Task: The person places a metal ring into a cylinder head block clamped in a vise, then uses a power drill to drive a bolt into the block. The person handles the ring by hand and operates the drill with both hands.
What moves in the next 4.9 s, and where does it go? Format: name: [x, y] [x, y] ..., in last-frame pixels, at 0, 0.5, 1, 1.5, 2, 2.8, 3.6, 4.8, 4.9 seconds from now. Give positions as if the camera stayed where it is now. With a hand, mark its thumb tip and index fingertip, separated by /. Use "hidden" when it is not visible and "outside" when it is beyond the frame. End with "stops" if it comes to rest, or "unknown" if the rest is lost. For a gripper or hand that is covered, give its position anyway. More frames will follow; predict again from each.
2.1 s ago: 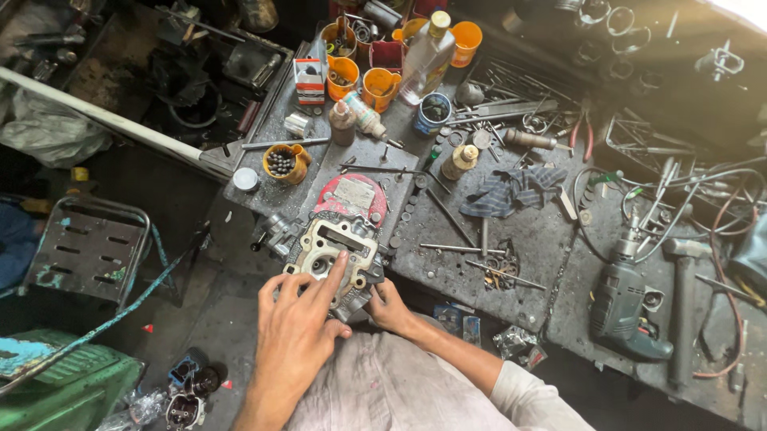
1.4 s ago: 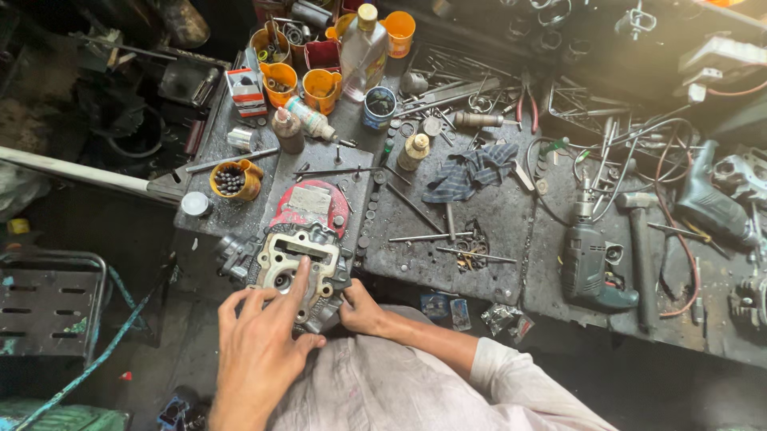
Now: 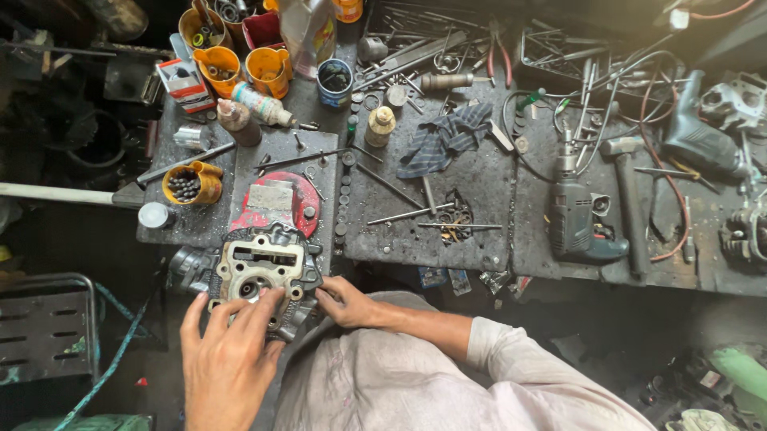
left hand: [280, 350]/[278, 284] [279, 347]/[284, 283] [307, 367]/[287, 305] [325, 288]/[325, 281] [326, 260]/[333, 233] [325, 260]/[345, 238] [350, 259]/[352, 228] [318, 261]/[335, 234] [314, 271]/[329, 247]
right hand: [316, 294]/[304, 292] [319, 292]/[311, 296] [330, 291]/[318, 276] [340, 274]/[338, 267] [314, 247]/[329, 212] [315, 250]/[321, 216] [337, 241]/[347, 213] [314, 268]/[330, 228] [313, 251]/[330, 215]

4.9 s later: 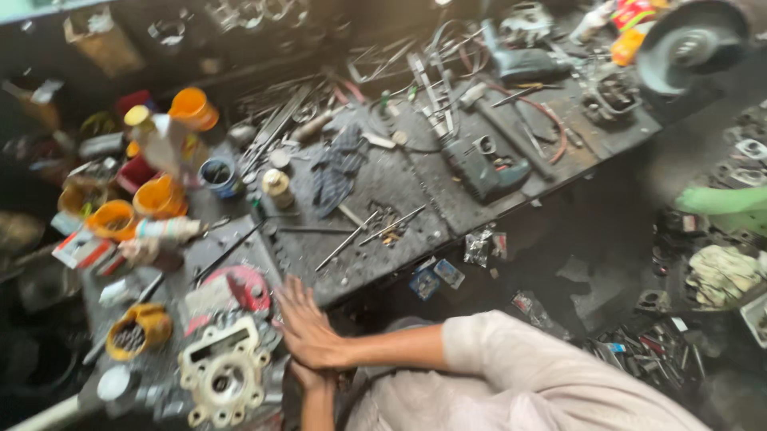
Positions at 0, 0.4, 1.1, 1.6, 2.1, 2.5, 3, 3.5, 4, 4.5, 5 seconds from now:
left hand: [292, 338]/[297, 310] [288, 335]/[294, 306] [287, 345]/[293, 314] [290, 337]/[286, 304] [300, 328]/[300, 300] [322, 306]/[295, 291] [294, 336]/[296, 304] [301, 335]/[301, 306] [296, 332]/[299, 301] [283, 325]/[286, 293] [285, 324]/[290, 292]
right hand: [276, 318]/[274, 280] [279, 320]/[281, 281] [283, 330]/[281, 289] [285, 331]/[279, 297] [297, 322]/[288, 276] [290, 321]/[289, 278] [269, 303]/[271, 261] [271, 326]/[271, 274] [283, 340]/[278, 292] [295, 332]/[284, 294] [306, 331]/[295, 310]

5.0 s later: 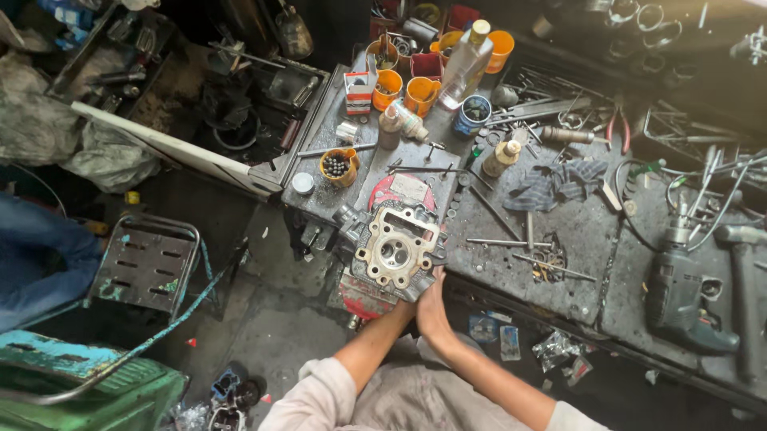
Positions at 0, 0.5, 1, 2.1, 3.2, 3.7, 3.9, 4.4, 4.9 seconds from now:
dark grey power drill with red trigger: outside outside outside outside outside outside outside outside [729, 239]
left hand: [418, 255]/[437, 237] [425, 250]/[443, 234] [396, 310]/[410, 301] [456, 323]/[462, 321] [557, 279]/[558, 273] [508, 266]/[511, 262] [499, 256]/[501, 254] [616, 182]/[623, 177] [670, 201]/[659, 182]
right hand: [423, 274]/[424, 251] [423, 269]/[441, 243] [431, 288]/[427, 275] [479, 319]/[476, 325] outside outside outside outside outside

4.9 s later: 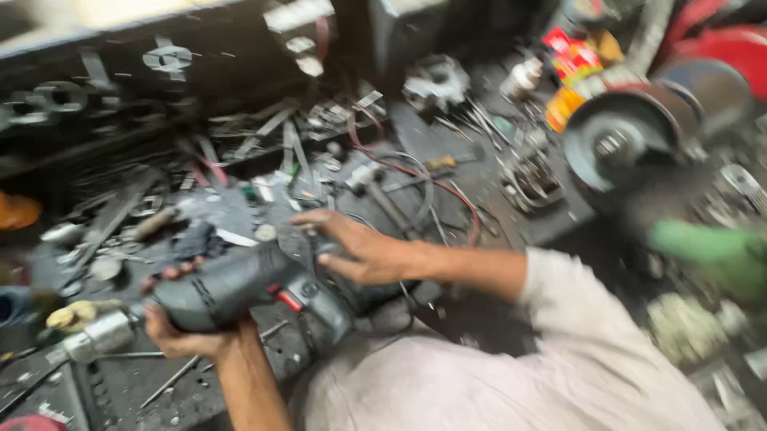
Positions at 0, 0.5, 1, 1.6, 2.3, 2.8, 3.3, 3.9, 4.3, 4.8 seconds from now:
dark grey power drill with red trigger: [234, 291] [249, 382] [302, 409] [273, 427] outside outside outside outside outside outside
left hand: [151, 310]/[150, 280] [234, 393]/[193, 387] [275, 385]/[263, 389] outside outside [211, 430]/[196, 421] [200, 423]/[187, 424] outside outside outside
right hand: [317, 262]/[288, 221] [318, 355]/[284, 323] [352, 390]/[332, 373] [344, 393]/[322, 382] [308, 396]/[303, 394] [272, 403]/[284, 398] [273, 408]/[264, 383] [274, 412]/[274, 393] [282, 418]/[271, 405] [286, 410]/[295, 410]

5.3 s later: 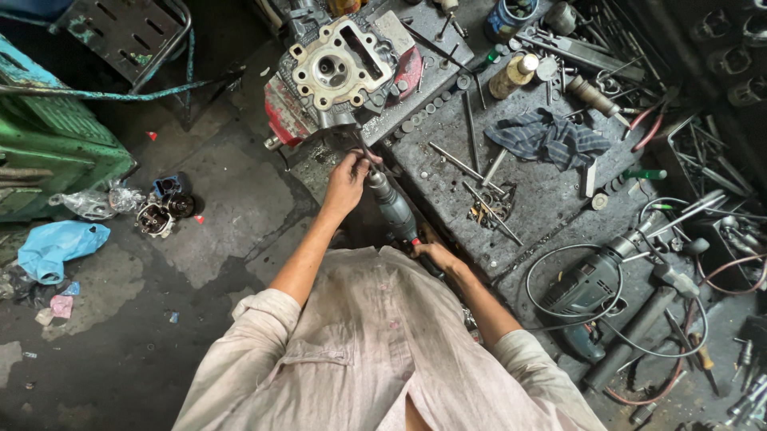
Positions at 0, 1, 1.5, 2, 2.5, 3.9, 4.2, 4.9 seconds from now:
left hand: [369, 157]/[372, 157] [397, 180]/[392, 173] [392, 171]/[389, 170] [397, 162]/[389, 164] [394, 155]/[387, 159] [361, 119]/[375, 122] [362, 120]/[374, 121] [361, 122]/[367, 120]
right hand: [409, 250]/[405, 255] [393, 241]/[414, 223] [402, 238]/[415, 219] [401, 238]/[414, 218] [403, 237]/[411, 213] [404, 242]/[401, 217] [407, 241]/[402, 214] [406, 240]/[403, 222]

